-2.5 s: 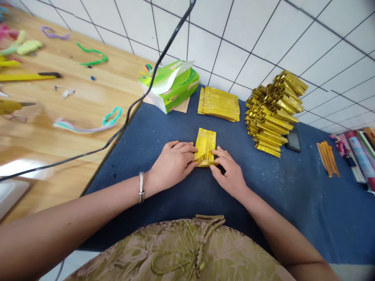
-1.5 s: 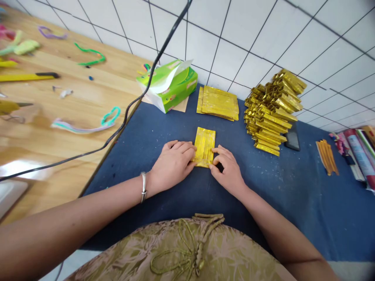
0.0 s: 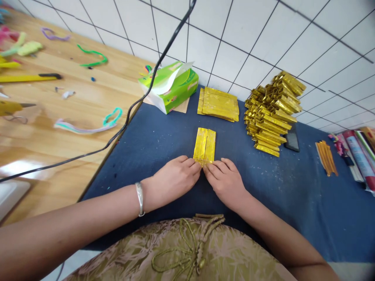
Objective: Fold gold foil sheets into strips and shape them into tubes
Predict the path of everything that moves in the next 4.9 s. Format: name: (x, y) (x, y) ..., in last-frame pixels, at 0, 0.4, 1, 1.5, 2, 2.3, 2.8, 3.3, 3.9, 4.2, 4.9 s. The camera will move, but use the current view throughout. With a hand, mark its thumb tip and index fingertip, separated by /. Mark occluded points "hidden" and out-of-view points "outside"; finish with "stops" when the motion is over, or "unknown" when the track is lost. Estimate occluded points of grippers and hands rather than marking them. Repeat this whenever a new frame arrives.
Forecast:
folded gold foil sheet: (204, 148) (204, 148) (204, 148) (204, 148) (204, 148) (205, 148) (214, 152) (199, 148) (198, 153) (198, 154) (204, 171)
left hand: (194, 176)/(197, 175) (188, 175)/(195, 176) (187, 175)/(196, 174) (188, 178)/(197, 175) (193, 178)/(201, 172) (194, 178)/(202, 171) (195, 174)/(202, 165) (204, 191)/(210, 181) (191, 160)/(197, 154) (191, 159)/(196, 153) unknown
right hand: (210, 177)/(201, 171) (217, 177)/(206, 170) (226, 173)/(211, 171) (231, 172)/(213, 171) (215, 180)/(208, 171) (214, 179)/(209, 170) (209, 183)/(203, 177) (216, 169)/(212, 159) (214, 167)/(211, 155) (215, 167)/(211, 156) (221, 158)/(216, 151)

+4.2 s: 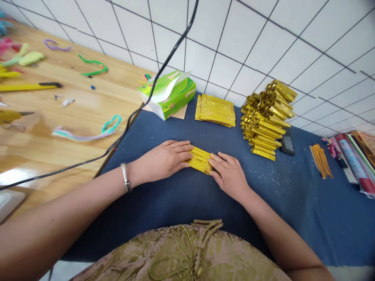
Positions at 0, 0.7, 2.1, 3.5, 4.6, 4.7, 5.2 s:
folded gold foil sheet: (196, 158) (202, 175) (200, 169) (200, 169) (200, 166) stops
right hand: (212, 172)/(209, 161) (219, 163)/(213, 156) (222, 164)/(211, 151) (222, 164)/(210, 154) (223, 162)/(211, 152) (224, 162)/(213, 152) (218, 169)/(207, 160)

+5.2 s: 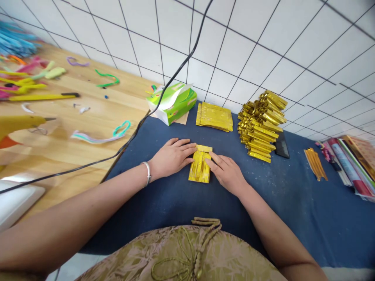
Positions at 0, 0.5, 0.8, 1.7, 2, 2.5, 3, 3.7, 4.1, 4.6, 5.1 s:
left hand: (193, 159)/(199, 150) (192, 161)/(199, 151) (188, 177)/(196, 169) (193, 178)/(194, 178) (192, 177)/(194, 179) (194, 173)/(196, 174) (195, 170)/(191, 172) (195, 170)/(189, 171) (195, 170)/(188, 170) (197, 180)/(202, 177) (192, 183)/(198, 181)
right hand: (216, 169)/(206, 161) (210, 177)/(203, 174) (211, 177)/(203, 173) (211, 179)/(204, 174) (211, 180)/(204, 177) (209, 177)/(207, 177) (209, 174)/(210, 176) (209, 173)/(213, 176) (210, 173)/(214, 175) (211, 173)/(213, 172) (207, 185)/(202, 174)

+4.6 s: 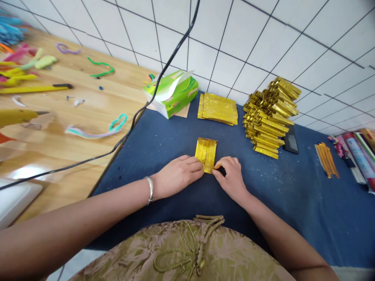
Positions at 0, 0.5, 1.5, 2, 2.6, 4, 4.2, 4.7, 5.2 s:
folded gold foil sheet: (205, 155) (205, 154) (205, 155) (205, 155) (197, 159) (200, 157) stops
left hand: (199, 178)/(204, 175) (194, 181)/(200, 178) (186, 169)/(199, 174) (192, 177)/(201, 174) (180, 154)/(185, 154) (186, 159)/(192, 158) (186, 159)/(192, 158) (185, 163)/(192, 163) (184, 165)/(191, 164)
right hand: (214, 170)/(216, 169) (210, 182)/(204, 171) (225, 177)/(212, 175) (216, 183)/(209, 175) (212, 171)/(211, 158) (216, 169)/(212, 157) (216, 169)/(212, 157) (215, 172)/(212, 160) (217, 172)/(212, 167)

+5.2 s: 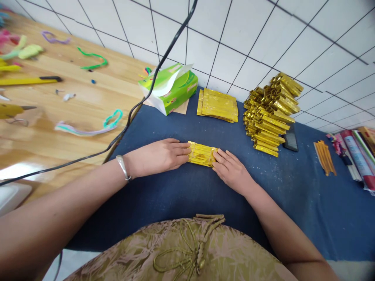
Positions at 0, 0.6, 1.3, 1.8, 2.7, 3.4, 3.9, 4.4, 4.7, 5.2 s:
left hand: (183, 163)/(191, 162) (184, 164)/(191, 163) (184, 163)/(191, 162) (187, 156)/(190, 155) (187, 157)/(190, 158) (187, 159)/(189, 160) (188, 156)/(188, 158) (189, 156)/(187, 157) (187, 155)/(186, 157) (187, 155)/(187, 153)
right hand: (217, 170)/(212, 166) (215, 172)/(211, 166) (217, 168)/(213, 165) (217, 163)/(214, 165) stops

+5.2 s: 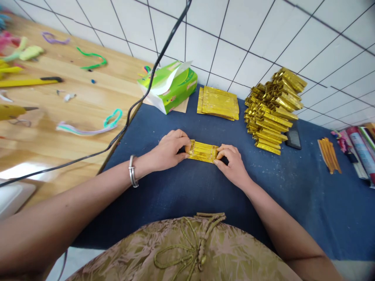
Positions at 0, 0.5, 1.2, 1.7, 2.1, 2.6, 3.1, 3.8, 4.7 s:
left hand: (188, 154)/(187, 152) (188, 154)/(195, 156) (184, 158)/(192, 160) (187, 158)/(191, 160) (187, 157)/(191, 156) (186, 158)/(191, 157) (188, 160)/(194, 160) (190, 151)/(194, 150) (191, 147)/(192, 148)
right hand: (217, 161)/(218, 159) (217, 162)/(205, 161) (220, 163)/(211, 162) (220, 167)/(211, 163) (216, 166)/(212, 162) (219, 163)/(214, 161) (220, 164)/(214, 162) (222, 157)/(217, 156) (221, 153)/(217, 154)

